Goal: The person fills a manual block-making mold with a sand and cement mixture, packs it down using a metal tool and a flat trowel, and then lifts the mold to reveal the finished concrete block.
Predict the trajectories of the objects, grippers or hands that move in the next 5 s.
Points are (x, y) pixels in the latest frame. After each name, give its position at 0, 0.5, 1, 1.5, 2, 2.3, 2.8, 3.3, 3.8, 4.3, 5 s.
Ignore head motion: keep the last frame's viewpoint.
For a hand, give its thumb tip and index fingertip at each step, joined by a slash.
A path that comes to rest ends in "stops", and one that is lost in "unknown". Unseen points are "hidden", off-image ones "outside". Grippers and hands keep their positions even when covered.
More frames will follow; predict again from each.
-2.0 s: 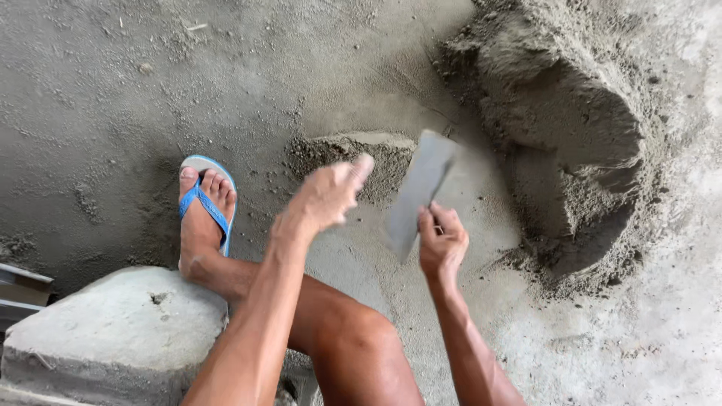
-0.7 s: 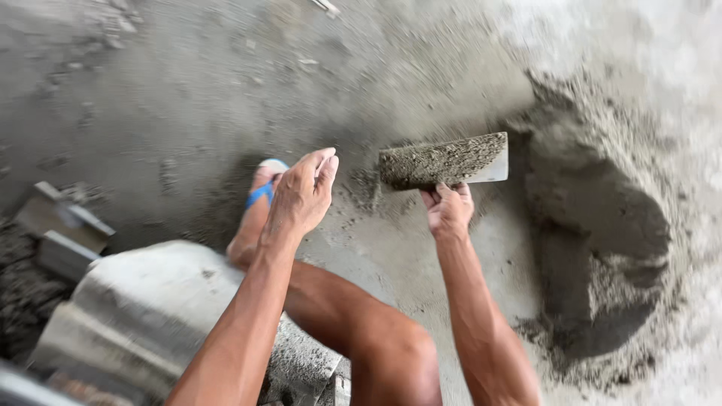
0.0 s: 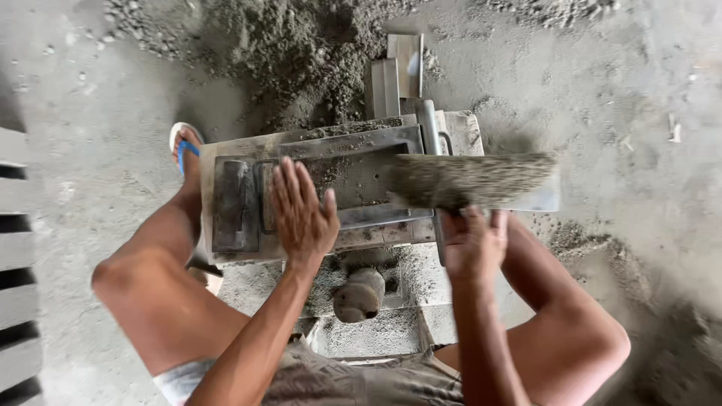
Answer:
flat rectangular metal trowel: (474, 183) (512, 131) (687, 284) (619, 288) outside (621, 204) (438, 165) (389, 161) (323, 161) (388, 164) (427, 132)
left hand: (330, 195)/(301, 170) (340, 154)/(332, 121) (710, 240)/(697, 221) (718, 239)/(692, 230) outside/(714, 181) (501, 150)/(515, 122) (283, 164)/(292, 133) (270, 173)/(270, 139) (176, 170)/(179, 135) (301, 163)/(297, 132) (314, 164)/(297, 133)
right hand: (474, 211)/(498, 199) (492, 171)/(524, 154) (661, 292)/(667, 293) (615, 284)/(601, 287) outside (599, 224)/(609, 236) (454, 168)/(458, 153) (402, 169)/(410, 157) (336, 177)/(345, 154) (397, 173)/(423, 136) (425, 144)/(431, 130)

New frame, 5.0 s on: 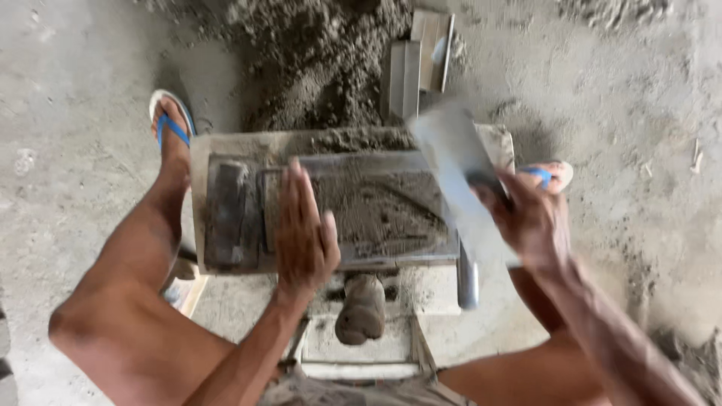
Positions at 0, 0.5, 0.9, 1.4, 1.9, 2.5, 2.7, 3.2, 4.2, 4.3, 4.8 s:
flat rectangular metal trowel: (465, 180) (423, 226) (336, 209) (437, 218) (465, 210) (298, 230) (382, 222) (646, 241) hidden hidden hidden
left hand: (332, 210)/(313, 167) (264, 221)/(255, 177) (189, 239)/(181, 188) (321, 212)/(315, 174) (311, 209)/(311, 169) (215, 225)/(215, 179) (255, 222)/(261, 173) (580, 249)/(595, 224) (405, 213)/(414, 200) (296, 209)/(294, 196) (242, 209)/(205, 215)
right hand: (462, 196)/(469, 177) (412, 225)/(433, 217) (343, 234)/(367, 223) (445, 230)/(476, 207) (461, 224)/(480, 228) (309, 244)/(335, 238) (388, 235)/(419, 216) (669, 269)/(653, 269) (438, 244)/(423, 229) (356, 247)/(360, 224) (447, 223)/(441, 218)

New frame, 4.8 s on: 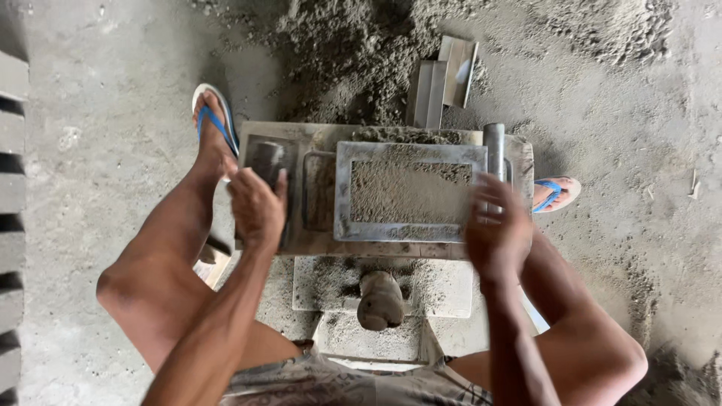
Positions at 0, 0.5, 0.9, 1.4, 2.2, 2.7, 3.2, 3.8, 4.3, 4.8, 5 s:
dark metal press lid with raised grip: (267, 186) (408, 195) (403, 193) (405, 199) (406, 193) stops
steel pipe: (494, 186) (497, 210) (497, 205) (510, 257) (441, 232) (430, 257) (437, 238) (438, 250) (468, 256) (522, 199) (514, 201)
left hand: (288, 176)/(255, 177) (446, 218)/(432, 184) (448, 219)/(435, 185) (460, 219)/(450, 168) (389, 236)/(377, 170) (384, 242)/(372, 176) (395, 237)/(378, 171) (399, 236)/(388, 172) (390, 222)/(369, 164) (326, 146)/(321, 163) (319, 147)/(317, 168)
right hand: (481, 191)/(474, 188) (526, 219)/(515, 222) (532, 217)/(522, 215) (540, 224)/(532, 213) (436, 207)/(431, 222) (414, 217)/(416, 252) (431, 215)/(423, 241) (432, 225)/(421, 245) (468, 224)/(447, 249) (531, 238)/(532, 249) (524, 229)/(538, 233)

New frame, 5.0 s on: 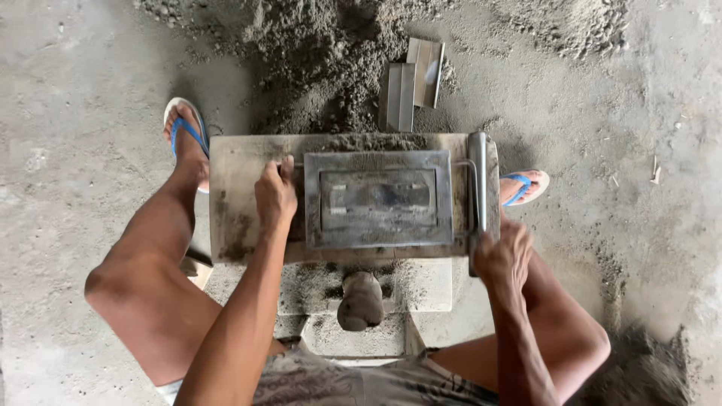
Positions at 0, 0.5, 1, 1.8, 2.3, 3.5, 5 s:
metal block mold with side handles: (378, 198) (382, 234) (372, 220) (374, 303) (361, 286) stops
dark metal press lid with raised grip: (378, 198) (382, 235) (371, 222) (383, 350) (372, 340) (274, 210) (223, 201)
gray concrete block: hidden hidden hidden (383, 323) (369, 315) (369, 315) (363, 261)
left hand: (286, 166)/(286, 185) (288, 212)/(291, 223) (334, 136)/(316, 149) (306, 280)/(305, 289) (307, 288)/(302, 300) (295, 238)/(263, 220) (266, 221)/(301, 234)
right hand: (484, 234)/(498, 236) (454, 173)/(453, 172) (466, 255)/(452, 251) (463, 287)/(457, 300) (459, 303)/(454, 290) (304, 231)/(291, 185) (434, 230)/(414, 237)

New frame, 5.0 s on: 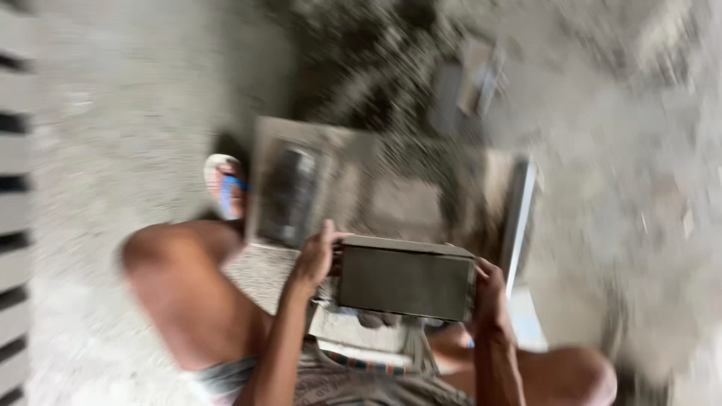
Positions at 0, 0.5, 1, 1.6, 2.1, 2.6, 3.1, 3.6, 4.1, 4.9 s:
gray concrete block: (405, 279) hidden hidden hidden outside outside outside outside outside hidden

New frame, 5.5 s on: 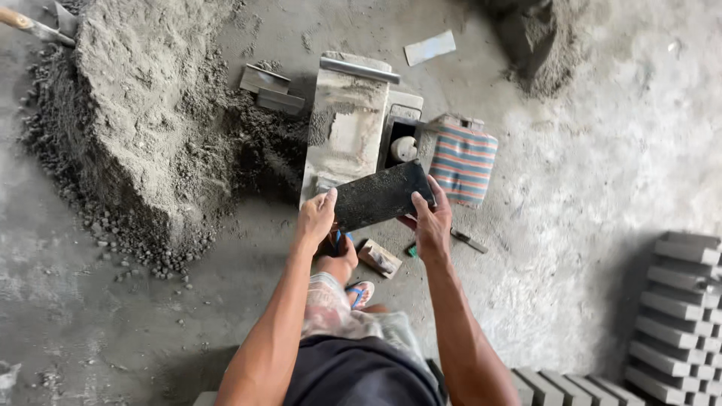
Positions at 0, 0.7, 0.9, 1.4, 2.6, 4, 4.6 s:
metal block mold with side handles: (400, 144) (400, 144) (400, 144) (400, 144) (400, 144) (381, 143) (346, 139)
thin dark rectangular base plate: (381, 196) (359, 84) (351, 95) (357, 122) (345, 142) (345, 142) hidden
left hand: (335, 197)/(338, 209) (326, 91)/(324, 112) (338, 100)/(336, 121) (354, 124)/(342, 141) (362, 154)/(360, 165) (366, 190)/(371, 193) (304, 169)/(306, 175)
right hand: (417, 199)/(433, 183) (379, 49)/(375, 36) (369, 56)/(364, 56) (369, 101)/(359, 93) (373, 108)/(375, 107) (386, 91)/(393, 101) (324, 78)/(326, 79)

